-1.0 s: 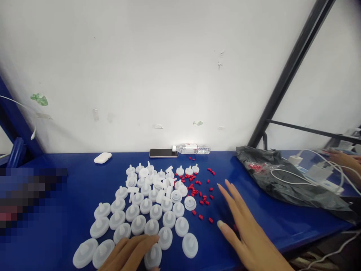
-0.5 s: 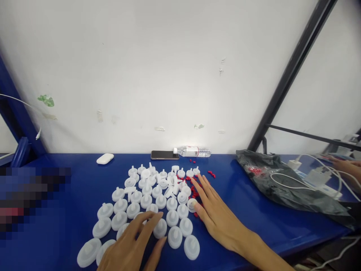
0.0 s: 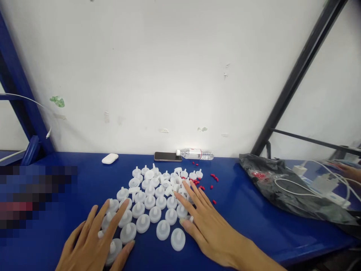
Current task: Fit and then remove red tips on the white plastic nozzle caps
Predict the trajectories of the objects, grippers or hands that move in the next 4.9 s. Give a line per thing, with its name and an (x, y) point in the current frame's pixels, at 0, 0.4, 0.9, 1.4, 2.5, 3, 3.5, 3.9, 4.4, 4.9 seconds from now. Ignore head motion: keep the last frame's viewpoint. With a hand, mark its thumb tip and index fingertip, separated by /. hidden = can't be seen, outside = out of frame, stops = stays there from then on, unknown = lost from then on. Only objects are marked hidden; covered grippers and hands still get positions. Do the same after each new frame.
white oval nozzle cap: (104, 240) (109, 234) (114, 229) (114, 229) (114, 229) (114, 229) hidden hidden hidden hidden
right hand: (185, 225)/(176, 195) (203, 181)/(199, 158) (225, 159)/(224, 159) (218, 163)/(224, 170) (218, 163)/(227, 172) stops

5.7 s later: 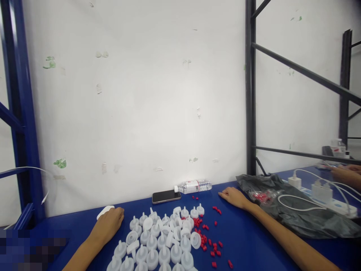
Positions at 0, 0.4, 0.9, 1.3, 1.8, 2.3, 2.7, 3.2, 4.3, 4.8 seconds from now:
left hand: (120, 213)/(120, 220) (120, 213)/(120, 220) (121, 213)/(120, 221) (120, 213)/(120, 221) (120, 213)/(119, 221) (122, 214)/(119, 219) (126, 218)/(120, 218) (126, 218)/(121, 218) unknown

